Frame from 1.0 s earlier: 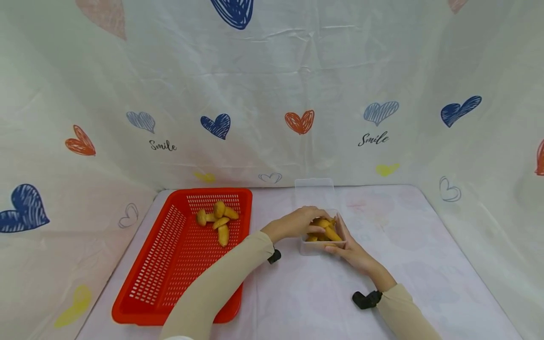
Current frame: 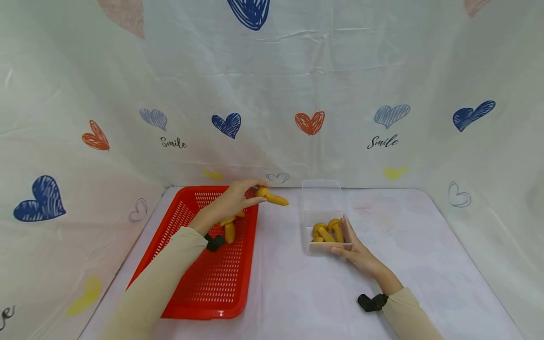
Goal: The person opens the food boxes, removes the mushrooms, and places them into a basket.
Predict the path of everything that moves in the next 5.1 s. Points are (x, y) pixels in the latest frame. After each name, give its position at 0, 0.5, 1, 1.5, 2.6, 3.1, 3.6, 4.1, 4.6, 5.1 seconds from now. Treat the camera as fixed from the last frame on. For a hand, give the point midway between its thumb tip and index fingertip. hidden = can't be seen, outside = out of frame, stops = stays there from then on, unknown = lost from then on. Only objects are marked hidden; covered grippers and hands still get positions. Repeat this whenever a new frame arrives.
yellow mushroom: (272, 196) (242, 201) (226, 217) (212, 229) (202, 222) stops
left hand: (265, 196) (232, 200) (217, 216) (211, 220) (276, 197) (313, 216) (323, 234) (324, 242) (325, 247) (326, 246)

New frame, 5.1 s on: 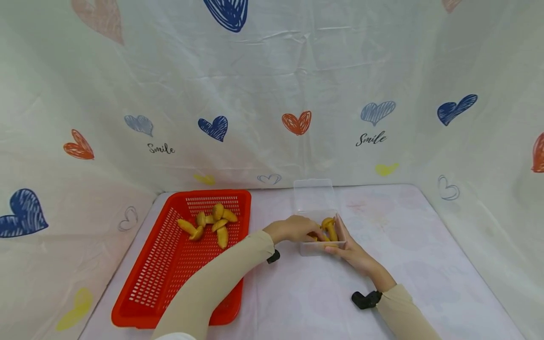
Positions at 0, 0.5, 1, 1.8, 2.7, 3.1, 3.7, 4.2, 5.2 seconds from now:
yellow mushroom: (314, 239) (316, 238) (326, 236) (291, 211) (226, 219) (209, 236) (204, 246) (205, 253) (205, 253)
left hand: (319, 246) (318, 246) (320, 239) (285, 214) (218, 222) (199, 241) (196, 248) (214, 223) (298, 214)

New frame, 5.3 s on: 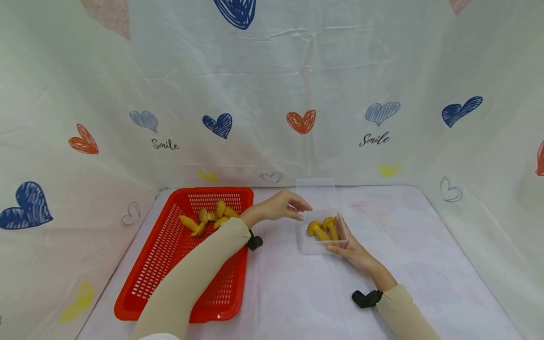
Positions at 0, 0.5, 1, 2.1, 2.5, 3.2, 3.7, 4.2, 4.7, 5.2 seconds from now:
yellow mushroom: (318, 230) (318, 230) (320, 231) (321, 233) (321, 233) (322, 233) (325, 221) (305, 204) (262, 198) (224, 207)
left hand: (305, 217) (317, 228) (319, 231) (323, 238) (323, 239) (324, 240) (325, 227) (306, 209) (265, 201) (226, 211)

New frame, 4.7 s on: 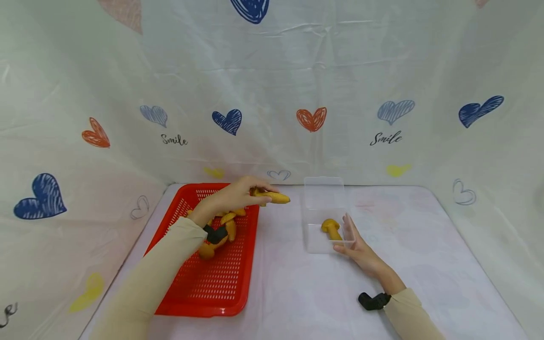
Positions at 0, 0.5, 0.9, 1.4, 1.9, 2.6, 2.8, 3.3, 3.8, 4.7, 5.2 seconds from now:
yellow mushroom: (271, 196) (233, 205) (214, 218) (211, 227) (211, 234) stops
left hand: (273, 199) (233, 208) (212, 220) (208, 229) (207, 231) (244, 198) (264, 196) (309, 208) (327, 225) (339, 243) (342, 241)

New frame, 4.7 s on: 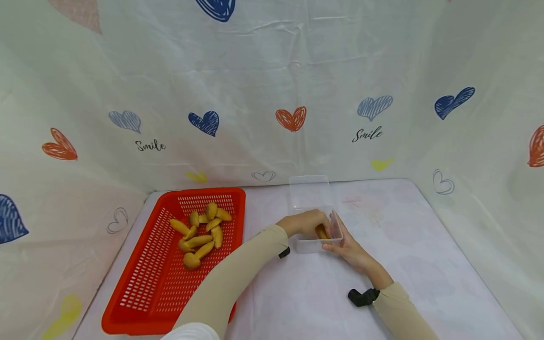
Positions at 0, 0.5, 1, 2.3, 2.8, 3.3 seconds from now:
yellow mushroom: (321, 231) (323, 231) (324, 229) (261, 207) (219, 212) (204, 222)
left hand: (326, 242) (328, 240) (327, 236) (264, 213) (222, 217) (203, 224)

